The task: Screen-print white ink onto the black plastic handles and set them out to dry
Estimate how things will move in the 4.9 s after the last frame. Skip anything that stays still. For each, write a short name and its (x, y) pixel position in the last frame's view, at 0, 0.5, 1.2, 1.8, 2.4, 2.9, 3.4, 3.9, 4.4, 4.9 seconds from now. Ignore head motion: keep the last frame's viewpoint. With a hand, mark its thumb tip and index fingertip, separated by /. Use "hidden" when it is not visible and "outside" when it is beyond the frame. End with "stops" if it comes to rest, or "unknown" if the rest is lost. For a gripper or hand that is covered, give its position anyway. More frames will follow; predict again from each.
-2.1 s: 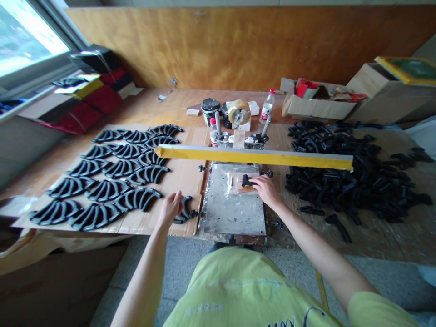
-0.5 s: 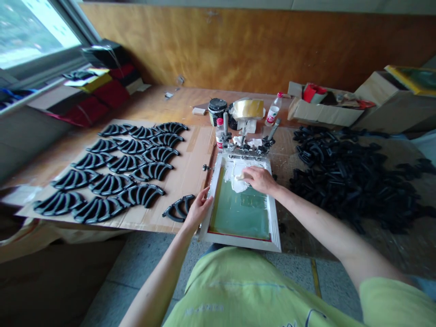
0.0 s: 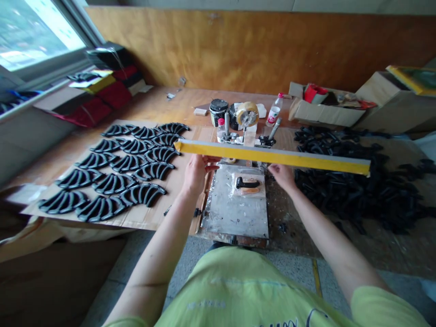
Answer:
screen printing frame with yellow edge: (262, 156) (242, 160) (242, 160) (247, 199) (242, 201) (243, 202) (270, 157) (270, 149) stops
small wooden squeegee: (249, 138) (249, 138) (249, 138) (249, 138) (243, 187) (244, 177) (248, 139) stops
black plastic handle: (247, 183) (201, 214) (167, 209) (166, 213) (166, 213) (166, 213) (166, 213) (166, 213) hidden hidden
black plastic handle: hidden hidden (297, 186) hidden hidden hidden (245, 183) (195, 213) (151, 221) hidden
nested bunch of black handles: (181, 206) (181, 206) (181, 206) (181, 206) (181, 206) (181, 206) (181, 206) (181, 206) (167, 209) (167, 204)
left hand: (199, 147)/(210, 147) (199, 207)/(207, 214) (177, 205)/(180, 213) (203, 177)/(213, 176) (214, 199)/(212, 191) (214, 198)/(211, 190) (201, 147)/(211, 148) (193, 207)/(201, 213) (165, 217)/(171, 227) (163, 217)/(169, 225)
right hand: (269, 167)/(268, 165) (256, 196)/(254, 197) (297, 188)/(298, 182) unknown

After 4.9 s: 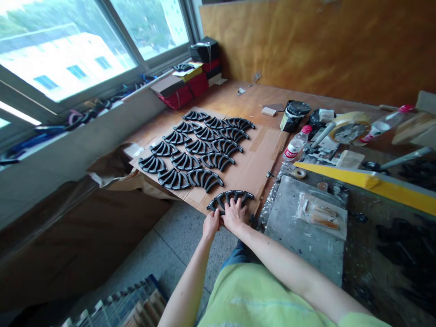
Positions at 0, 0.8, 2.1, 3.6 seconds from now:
small wooden squeegee: (349, 161) (349, 161) (349, 161) (343, 188)
nested bunch of black handles: (230, 200) (264, 129) (270, 134) (270, 134)
left hand: (218, 207)/(221, 217) (239, 176)/(240, 174) (251, 188)/(247, 185) unknown
right hand: (222, 215)/(225, 206) (257, 138)/(261, 137) (420, 304)/(427, 300) (332, 192)/(329, 186)

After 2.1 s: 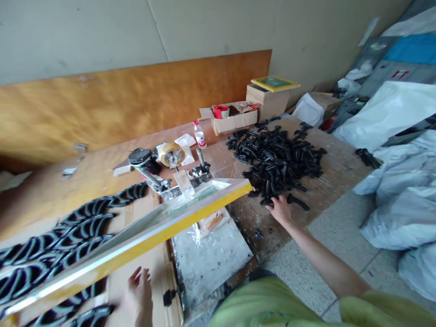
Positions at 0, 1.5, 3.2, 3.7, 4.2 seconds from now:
screen printing frame with yellow edge: (153, 232) hidden (168, 220) (168, 220) (203, 247)
small wooden squeegee: (183, 182) (189, 200) (172, 197) stops
black plastic handle: (268, 201) hidden (156, 260) (153, 277) hidden
right hand: (274, 205)/(274, 199) (194, 204)/(190, 201) (246, 207)/(238, 207) (233, 209)/(227, 206) (222, 193)/(215, 191)

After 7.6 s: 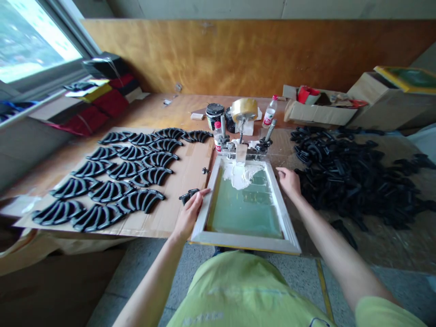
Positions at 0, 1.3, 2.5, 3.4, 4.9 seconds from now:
screen printing frame with yellow edge: (243, 203) hidden (243, 164) (244, 201) (253, 173)
small wooden squeegee: (241, 153) (245, 155) (246, 144) stops
black plastic handle: hidden hidden (298, 188) hidden (246, 187)
right hand: (275, 168)/(270, 162) (248, 156)/(243, 140) (294, 182)/(295, 179) (270, 163)/(267, 157) (273, 162)/(271, 159)

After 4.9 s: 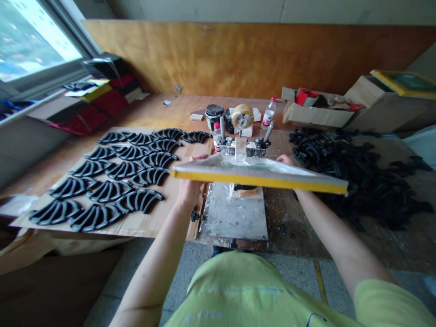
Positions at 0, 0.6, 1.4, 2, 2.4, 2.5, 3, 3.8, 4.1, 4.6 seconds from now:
screen printing frame with yellow edge: (252, 174) (245, 158) (257, 157) (240, 204) (241, 203) (241, 203) (242, 204) (258, 158) stops
small wooden squeegee: (240, 147) (240, 147) (240, 147) (239, 161) (240, 173) (237, 177) (238, 188) (245, 144) stops
black plastic handle: (244, 187) (194, 221) (182, 215) (173, 210) stops
black plastic handle: hidden hidden (240, 186) hidden hidden hidden hidden (243, 185) (212, 207) (169, 217)
left hand: (195, 158)/(208, 159) (189, 209)/(198, 214) (189, 152)/(202, 156) (213, 202)/(208, 193) (212, 202)/(210, 195) (212, 202)/(210, 195) (212, 202)/(210, 195) (211, 170)/(217, 171) (209, 205)/(217, 211) (175, 215)/(180, 226)
right hand: (271, 163)/(269, 161) (275, 182)/(267, 180) (241, 191)/(239, 188) (241, 166)/(237, 157) (243, 173)/(241, 174) (242, 180)/(240, 182) (244, 189)/(240, 190) (249, 189)/(249, 184) (245, 200)/(241, 198) (283, 177)/(280, 174)

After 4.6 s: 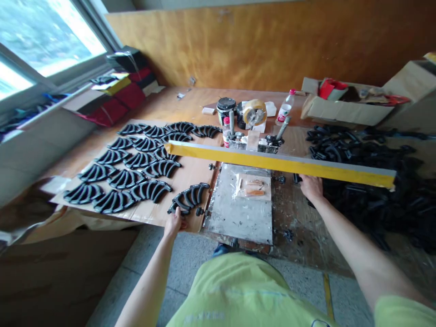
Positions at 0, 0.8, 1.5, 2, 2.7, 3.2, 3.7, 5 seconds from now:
screen printing frame with yellow edge: (269, 163) (250, 202) (247, 203) (247, 205) (283, 148) stops
small wooden squeegee: (253, 141) (253, 141) (246, 189) (243, 169) (253, 137) stops
black plastic handle: (300, 179) hidden hidden hidden (246, 184) (164, 223) (161, 213) (160, 208)
nested bunch of black handles: hidden (173, 203) (173, 203) (173, 203) (173, 203) (170, 201) (164, 196) (162, 193)
left hand: (181, 208)/(185, 219) (201, 184)/(211, 183) (213, 200)/(214, 193) (212, 199)/(212, 191) (204, 167)/(212, 167) (168, 217)/(178, 224) (168, 212)/(172, 218) (172, 206)/(170, 204)
right hand: (295, 180)/(292, 175) (284, 169)/(280, 161) (253, 188)/(250, 191) (247, 173)/(243, 165) (254, 189)/(251, 185) (191, 199)/(193, 194) (194, 192)/(194, 188) (191, 193)/(195, 195)

